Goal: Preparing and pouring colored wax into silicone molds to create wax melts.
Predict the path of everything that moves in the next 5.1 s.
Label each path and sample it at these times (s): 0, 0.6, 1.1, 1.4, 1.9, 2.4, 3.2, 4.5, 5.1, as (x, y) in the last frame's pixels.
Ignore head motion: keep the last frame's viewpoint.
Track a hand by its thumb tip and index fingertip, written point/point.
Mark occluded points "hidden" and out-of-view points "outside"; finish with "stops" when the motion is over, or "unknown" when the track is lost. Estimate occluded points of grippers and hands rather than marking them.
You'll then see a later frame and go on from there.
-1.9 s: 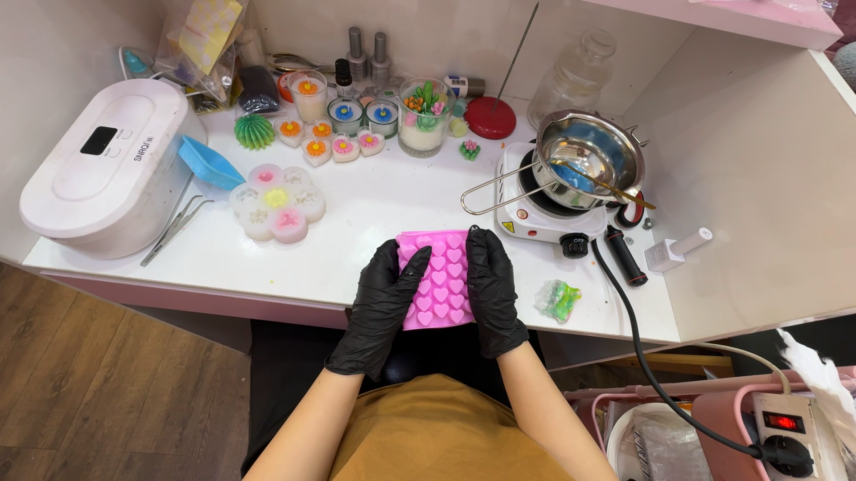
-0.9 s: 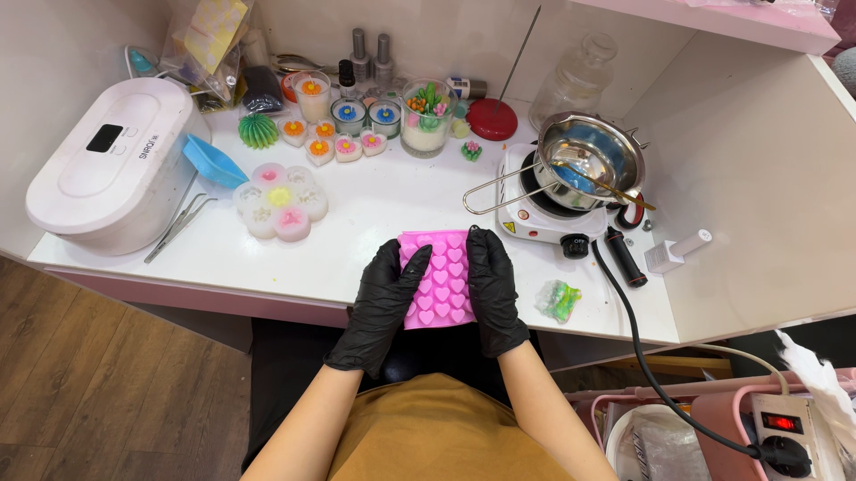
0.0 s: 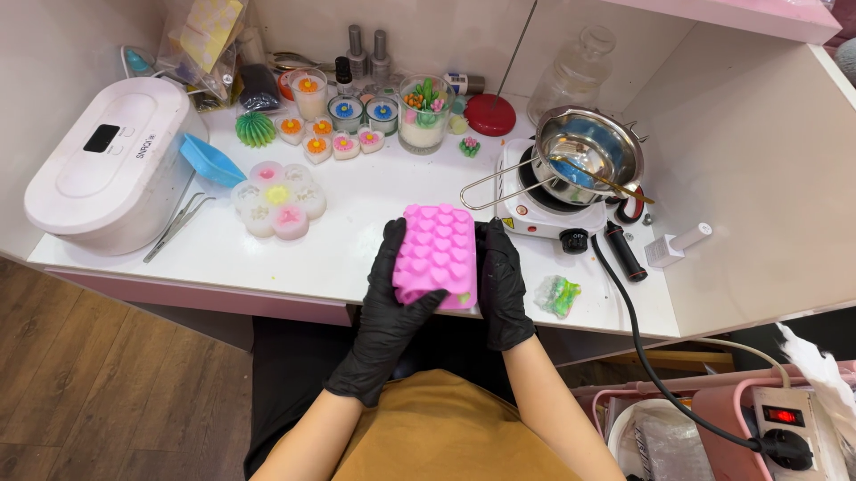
pink silicone heart mold: (436, 257) (395, 237) (393, 194) (387, 185) stops
steel melting pot with wire handle: (587, 155) (587, 155) (587, 155) (587, 155) (581, 159) (534, 187) (444, 243) (435, 239) (440, 237)
long gold spoon: (606, 182) (606, 182) (606, 182) (606, 182) (606, 182) (546, 224) (514, 260) (494, 265) (493, 264)
left hand: (442, 293)/(400, 226) (385, 244)/(380, 223) (395, 204)/(381, 187) (375, 237)/(343, 213) (519, 205)/(502, 187) (466, 242)/(436, 227) (384, 322)/(367, 292) (380, 310)/(359, 298) (382, 305)/(364, 291)
right hand: (495, 235)/(474, 230) (473, 230)/(468, 212) (470, 244)/(477, 210) (467, 247)/(472, 216) (472, 270)/(477, 242) (548, 265)/(603, 233) (576, 279)/(565, 260) (551, 268)/(538, 256) (547, 263)/(532, 259)

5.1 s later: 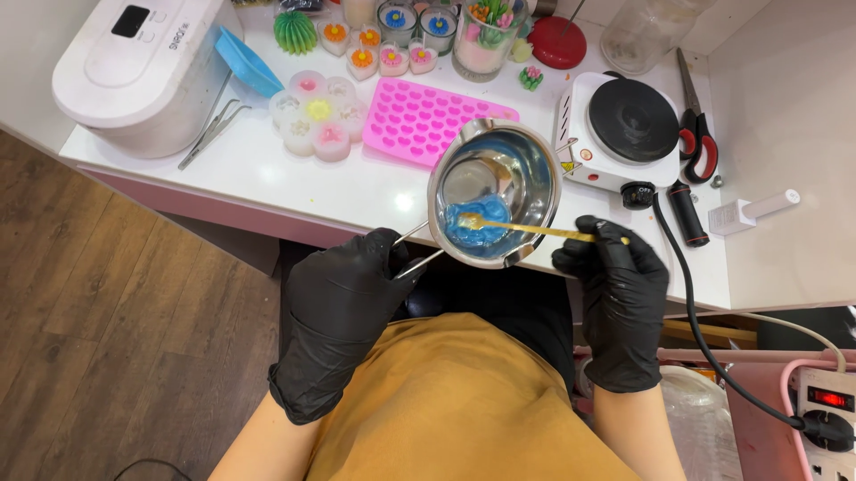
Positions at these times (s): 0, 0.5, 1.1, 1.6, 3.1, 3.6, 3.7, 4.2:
steel melting pot with wire handle: (494, 194) (501, 186) (501, 185) (505, 183) (435, 196) (238, 217) (224, 219) (225, 205)
long gold spoon: (543, 230) (541, 226) (540, 226) (543, 224) (476, 232) (275, 243) (267, 242) (264, 222)
left hand: (420, 263)/(401, 246) (426, 259)/(408, 240) (426, 258)/(404, 237) (428, 258)/(405, 236) (359, 273)/(336, 256) (201, 336)/(167, 321) (192, 345)/(162, 330) (201, 318)/(170, 311)
right hand: (602, 235)/(584, 228) (601, 227)/(582, 220) (599, 227)/(579, 220) (596, 228)/(579, 218) (547, 230)/(532, 214) (370, 179)/(362, 149) (357, 178)/(351, 149) (347, 177)/(346, 152)

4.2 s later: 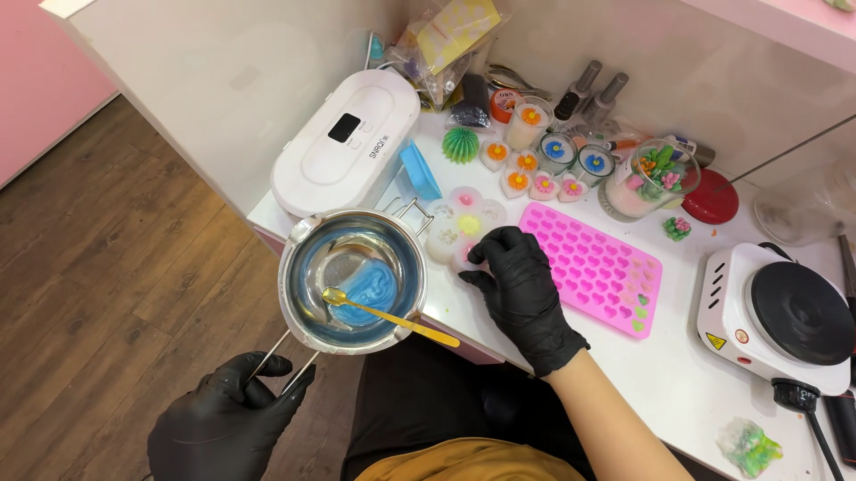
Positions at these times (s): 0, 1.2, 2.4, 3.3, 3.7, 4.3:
steel melting pot with wire handle: (352, 282) (357, 273) (365, 284) (497, 315) (558, 330) (800, 299)
long gold spoon: (391, 318) (394, 310) (400, 322) (516, 367) (574, 389) (831, 355)
tiny pink wax piece: hidden hidden hidden (653, 338) outside outside
right hand: (466, 280)/(475, 260) (486, 303)/(489, 280) (504, 271)/(496, 272) (656, 307)/(658, 342) outside outside

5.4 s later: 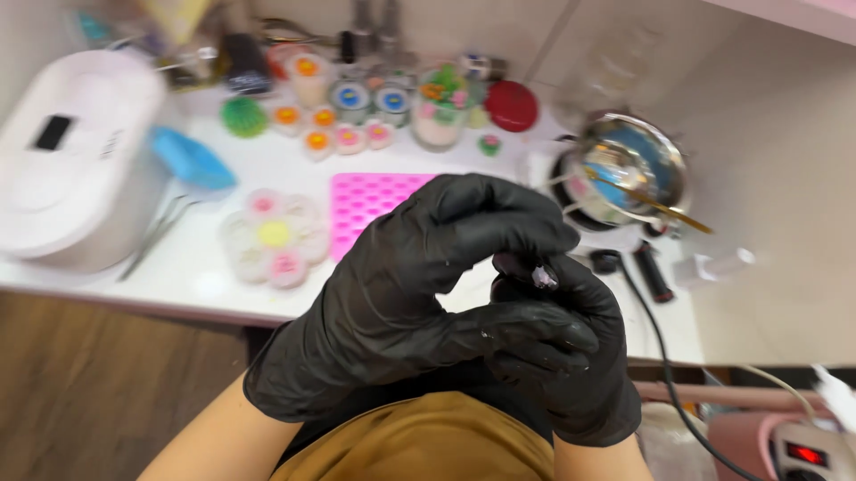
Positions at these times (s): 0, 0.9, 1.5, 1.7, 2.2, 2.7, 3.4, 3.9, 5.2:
tiny pink wax piece: (543, 278) (343, 275) (337, 276) (337, 275) (305, 261) (282, 256) hidden hidden hidden
left hand: (544, 319)/(560, 243) (325, 297)/(330, 267) (315, 293)/(321, 271) (314, 286)/(321, 265) (282, 270)/(309, 252) (295, 265)/(304, 243) (304, 260)/(287, 238) (286, 279)/(276, 257) (311, 280)/(293, 246)
right hand: (551, 266)/(520, 270) (361, 260)/(354, 276) (363, 264)/(352, 288) (360, 268)/(347, 284) (351, 263)/(313, 268) (369, 256)/(319, 259) (415, 249)/(383, 248) (364, 312)/(328, 263) (371, 291)/(356, 257)

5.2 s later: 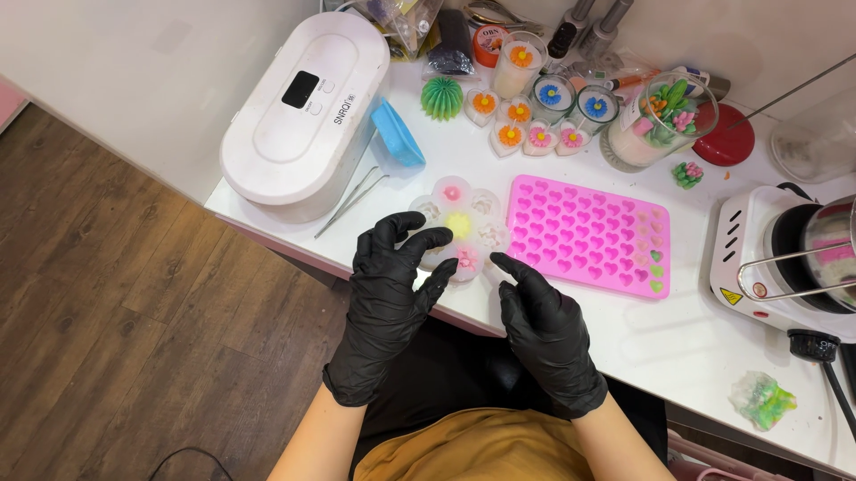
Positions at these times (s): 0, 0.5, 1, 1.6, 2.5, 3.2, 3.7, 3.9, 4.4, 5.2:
steel melting pot with wire handle: (823, 257) (823, 257) (823, 257) (823, 257) (823, 257) (823, 257) outside outside (688, 265) (475, 157)
long gold spoon: hidden hidden hidden outside outside outside outside outside (791, 324) (656, 255)
left hand: (450, 268)/(444, 230) (448, 268)/(443, 227) (442, 277)/(443, 243) (444, 288)/(454, 252) (709, 403)/(728, 380) (835, 350)/outside (769, 330)/(752, 322) (735, 356)/(727, 342) (552, 377)/(539, 343) (406, 291)/(395, 269)
right hand: (503, 293)/(498, 255) (502, 293)/(499, 256) (500, 290)/(496, 255) (513, 309)/(517, 272) (730, 401)/(740, 380) outside outside outside (814, 323)/(797, 306) (598, 263)/(599, 232)

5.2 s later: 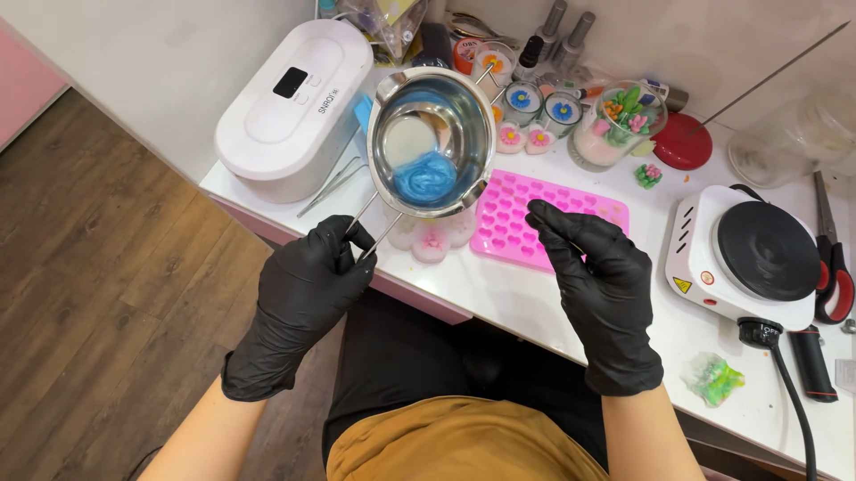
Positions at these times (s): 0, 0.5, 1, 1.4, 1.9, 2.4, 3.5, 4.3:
steel melting pot with wire handle: (432, 142) (420, 130) (431, 136) (441, 141) (445, 139) stops
long gold spoon: (585, 226) (521, 192) (525, 208) (526, 217) (514, 204) stops
left hand: (370, 263)/(363, 244) (364, 245)/(355, 225) (363, 236)/(359, 219) (362, 231)/(360, 213) (364, 225)/(362, 210) (362, 222)/(359, 209) (357, 216)/(355, 202) (358, 216)/(357, 199)
right hand: (539, 236)/(537, 207) (554, 223)/(546, 193) (574, 224)/(552, 208) (576, 240)/(556, 220) (558, 236)/(545, 212) (546, 237)/(536, 216) stops

